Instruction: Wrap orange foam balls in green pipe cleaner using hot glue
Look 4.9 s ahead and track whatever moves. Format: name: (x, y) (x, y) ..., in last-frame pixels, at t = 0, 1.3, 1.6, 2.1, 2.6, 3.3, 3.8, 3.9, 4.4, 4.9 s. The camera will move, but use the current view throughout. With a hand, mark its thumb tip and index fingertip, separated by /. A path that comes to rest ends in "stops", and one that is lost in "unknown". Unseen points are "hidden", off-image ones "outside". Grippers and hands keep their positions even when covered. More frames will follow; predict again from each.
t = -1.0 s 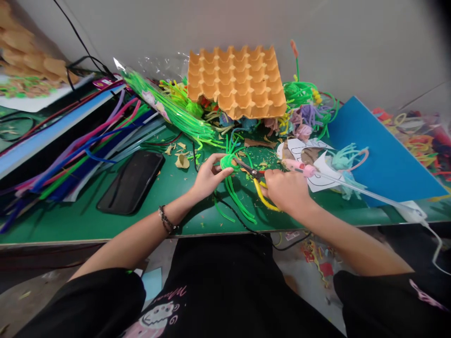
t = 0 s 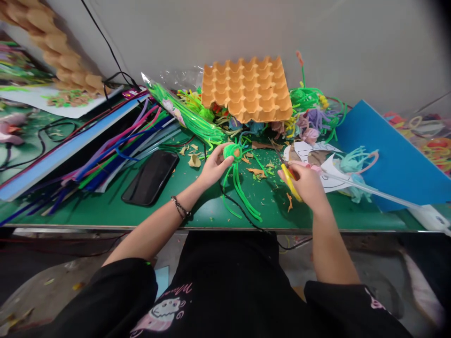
yellow and red handled scissors: (289, 178) (275, 177) stops
orange ball with green pipe cleaner wrap: (233, 153) (246, 175) stops
long green pipe cleaner: hidden (240, 200) (243, 185) (245, 94) (257, 109) (257, 103) (256, 109) (251, 112) (238, 110) (243, 127)
short green pipe cleaner: hidden hidden hidden hidden hidden hidden (295, 91) (297, 89) (267, 128) hidden
left hand: (234, 157)/(234, 146) (232, 194)/(235, 192) (228, 182)/(228, 181) (238, 98)/(233, 101) (239, 118)/(244, 125) (247, 123)/(244, 124) (247, 113)/(239, 120) (245, 114)/(237, 122) (229, 100)/(219, 115) (252, 135)/(245, 137)
right hand: (277, 171)/(291, 181) (244, 207)/(252, 206) (258, 188)/(257, 193) (273, 133)/(270, 130) (253, 162)/(257, 156) (247, 148)/(247, 152) (283, 91)/(270, 96) (292, 84)/(268, 92) (264, 123)/(250, 118) (255, 135)/(249, 134)

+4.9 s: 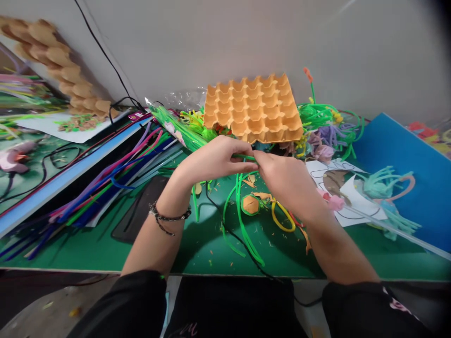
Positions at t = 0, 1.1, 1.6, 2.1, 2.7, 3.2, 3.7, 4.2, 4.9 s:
long green pipe cleaner: (245, 157) (246, 155) (261, 155) (251, 166) (197, 213) (207, 220) (223, 219) (229, 216) (231, 206)
black smartphone: (137, 211) (137, 211) (137, 211) (137, 211) (150, 204) (150, 206) (147, 210) stops
left hand: (256, 168)/(247, 169) (251, 158)/(232, 168) (260, 158)/(254, 169) (260, 170)/(235, 188) (154, 209)/(136, 187) (166, 199)/(147, 177) (128, 229)/(126, 207) (134, 226)/(129, 201) (137, 228)/(129, 198)
right hand: (259, 165)/(253, 162) (260, 160)/(246, 154) (265, 147)/(269, 170) (266, 165)/(250, 160) (265, 156)/(257, 159) (270, 160)/(263, 161) (275, 161)/(271, 162) (280, 157)/(274, 159) (281, 157)/(276, 157)

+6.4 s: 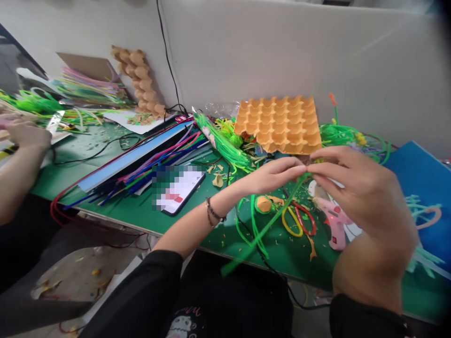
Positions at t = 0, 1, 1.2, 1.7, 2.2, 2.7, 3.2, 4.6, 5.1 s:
long green pipe cleaner: (278, 214) (304, 163) (300, 165) (299, 166) (307, 151) (289, 166) (295, 159) (288, 166) (294, 157)
left hand: (309, 168)/(302, 178) (303, 163)/(305, 171) (300, 164)/(298, 172) (302, 168)/(292, 184) (309, 151)/(302, 168) (289, 169)/(290, 179) (295, 167)/(292, 169) (285, 162)/(282, 165) (288, 155)/(286, 157)
right hand: (311, 173)/(303, 169) (313, 164)/(309, 169) (310, 165)/(298, 168) (303, 167)/(294, 164) (313, 143)/(316, 136) (293, 174)/(286, 165) (305, 162)/(294, 148) (291, 171)/(288, 170) (298, 162)/(295, 168)

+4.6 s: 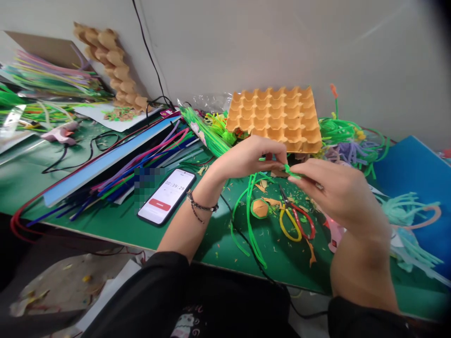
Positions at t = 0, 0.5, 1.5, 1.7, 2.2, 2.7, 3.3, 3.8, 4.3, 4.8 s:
long green pipe cleaner: (288, 171) (295, 161) (277, 161) (281, 161) (292, 160) (287, 143) (297, 148) (289, 151) (299, 154) (300, 149)
left hand: (284, 166)/(281, 169) (288, 157)/(286, 160) (284, 160)/(279, 163) (289, 160)/(279, 163) (295, 149)/(281, 154) (297, 138)/(275, 148) (304, 144)/(280, 150) (298, 145)/(277, 149) (302, 147)/(294, 152) (299, 143)/(281, 153)
right hand: (293, 178)/(289, 176) (301, 166)/(296, 173) (285, 174)/(285, 180) (284, 171)/(284, 178) (287, 157)/(291, 172) (297, 156)/(290, 142) (305, 151)/(295, 167) (295, 164)/(286, 154) (302, 158)/(292, 170) (305, 161)/(298, 153)

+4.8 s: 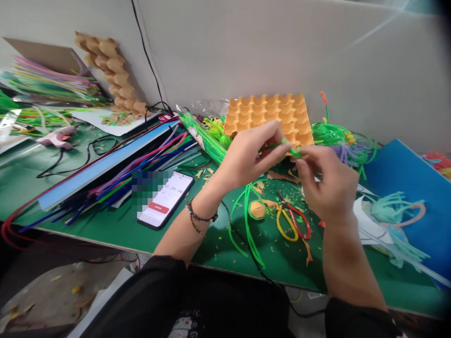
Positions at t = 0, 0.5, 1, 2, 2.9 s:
long green pipe cleaner: (292, 150) (292, 148) (293, 155) (288, 150) (289, 236)
left hand: (292, 145)/(275, 155) (291, 144)/(274, 153) (290, 150)/(278, 159) (285, 143)/(272, 155) (184, 173)/(184, 176)
right hand: (297, 161)/(291, 154) (295, 157)/(290, 144) (295, 158)/(287, 167) (292, 156)/(287, 150) (306, 151)/(295, 144)

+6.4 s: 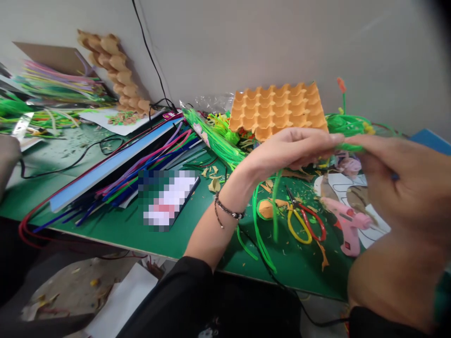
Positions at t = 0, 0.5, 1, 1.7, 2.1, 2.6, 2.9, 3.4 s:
long green pipe cleaner: (342, 147) (310, 150) (309, 149) (318, 144) (318, 147) (316, 139) (314, 136) (307, 129)
left hand: (352, 137)/(319, 161) (317, 145)/(298, 159) (318, 155)/(305, 159) (320, 143)/(313, 156) (319, 150)/(315, 152) (323, 141)/(319, 152) (323, 134)/(313, 153) (318, 132)/(315, 138)
right hand: (358, 154)/(342, 138) (325, 163)/(313, 154) (335, 148)/(332, 180) (329, 156)/(327, 137) (336, 151)/(321, 150) (326, 150)/(312, 159) (327, 153)/(333, 137) (327, 150)/(310, 155)

